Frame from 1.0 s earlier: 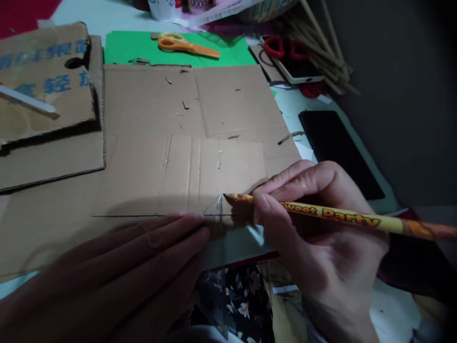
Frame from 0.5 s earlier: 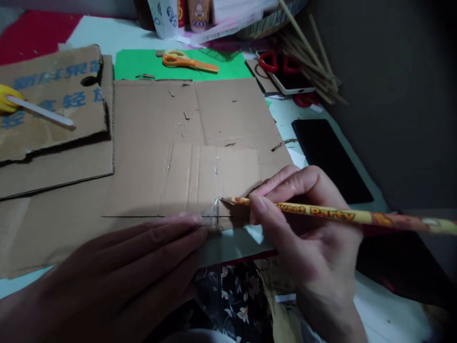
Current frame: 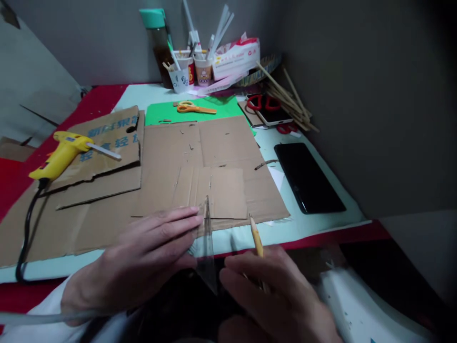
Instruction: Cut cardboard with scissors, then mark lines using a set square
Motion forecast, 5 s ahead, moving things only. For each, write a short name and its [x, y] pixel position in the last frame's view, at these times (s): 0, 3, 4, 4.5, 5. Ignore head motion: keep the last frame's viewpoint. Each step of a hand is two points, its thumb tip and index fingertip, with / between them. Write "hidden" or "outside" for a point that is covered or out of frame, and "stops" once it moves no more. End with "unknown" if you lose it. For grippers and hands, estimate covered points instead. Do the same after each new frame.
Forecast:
yellow patterned pencil: [263, 267] [302, 253] [289, 251] [290, 254] [294, 262]
clear plastic set square: [204, 251] [240, 235] [234, 232] stops
left hand: [186, 255]/[199, 237] [204, 242]/[223, 220] [204, 238]/[219, 221] [195, 241]/[219, 220] [195, 245]/[217, 224]
right hand: [245, 283]/[231, 269] [284, 266]/[266, 242] [284, 258]/[262, 233] [290, 255]/[264, 234] [277, 251]/[260, 241]

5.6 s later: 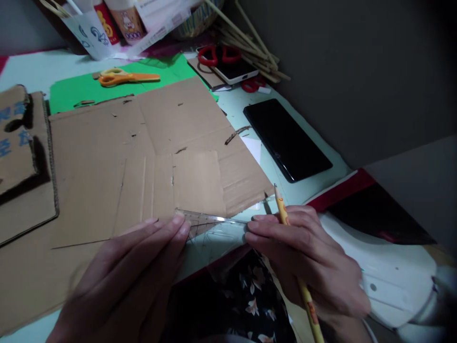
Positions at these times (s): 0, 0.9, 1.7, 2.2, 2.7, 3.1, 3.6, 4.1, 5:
yellow patterned pencil: [299, 272] [300, 268] [293, 255] [296, 257] [274, 203] [246, 132] [242, 143] [239, 149] [213, 170]
left hand: [166, 262]/[186, 231] [164, 261]/[190, 230] [176, 278]/[181, 236] [169, 266]/[187, 236] [164, 268]/[187, 232] [163, 268]/[188, 233] [164, 266]/[190, 229] [158, 265]/[187, 230] [168, 269]/[190, 228]
right hand: [256, 236]/[250, 233] [261, 241]/[251, 230] [275, 258]/[252, 240] [273, 252]/[257, 237] unknown

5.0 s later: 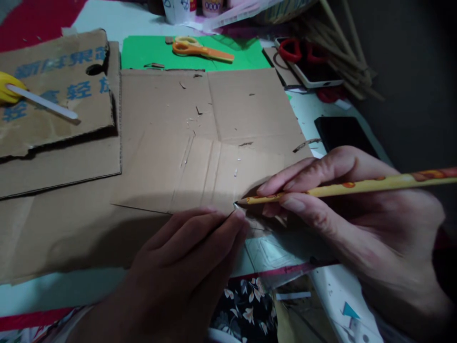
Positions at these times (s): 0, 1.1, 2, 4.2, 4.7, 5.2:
yellow patterned pencil: [357, 187] hidden [351, 333] hidden [324, 307] [328, 306]
clear plastic set square: [266, 243] [263, 243] [264, 254] hidden [254, 244] [255, 244]
left hand: [219, 263]/[250, 229] [217, 249]/[249, 231] [203, 261]/[246, 248] unknown
right hand: [278, 201]/[291, 197] [334, 239]/[357, 247] [320, 291]/[300, 284] unknown

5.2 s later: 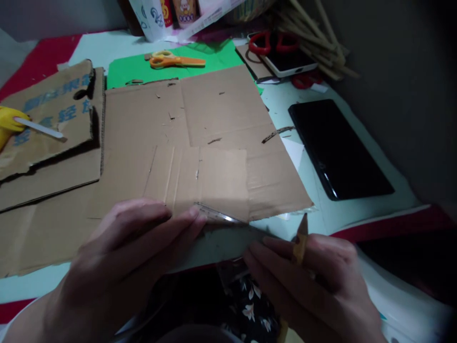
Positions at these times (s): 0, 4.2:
yellow patterned pencil: [291, 291] [296, 229]
clear plastic set square: [224, 234] [230, 205]
small creased cardboard rectangle: [171, 183] [175, 170]
left hand: [170, 239]/[195, 223] [185, 240]/[218, 201]
right hand: [257, 258]/[248, 252] [271, 238]/[254, 223]

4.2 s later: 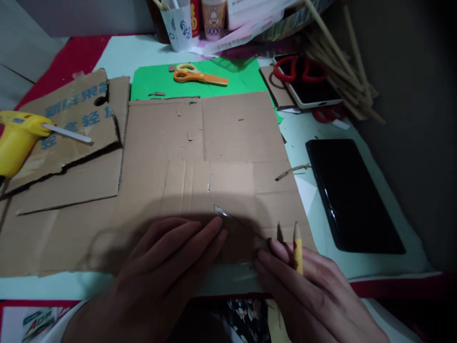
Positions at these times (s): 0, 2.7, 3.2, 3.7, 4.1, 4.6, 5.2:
yellow patterned pencil: [299, 281] [303, 294] [301, 290] [300, 286] [306, 281] [297, 270] [336, 275]
clear plastic set square: [236, 240] [233, 255] [236, 254] [238, 254] [241, 254] [237, 252] [233, 264]
left hand: [189, 266]/[226, 239] [189, 275]/[218, 255] [195, 271]/[218, 257] [189, 268]/[230, 257] [181, 271]/[225, 256] [194, 268]/[225, 253] [193, 274]/[229, 256]
right hand: [273, 282]/[258, 265] [280, 319]/[265, 284] unknown

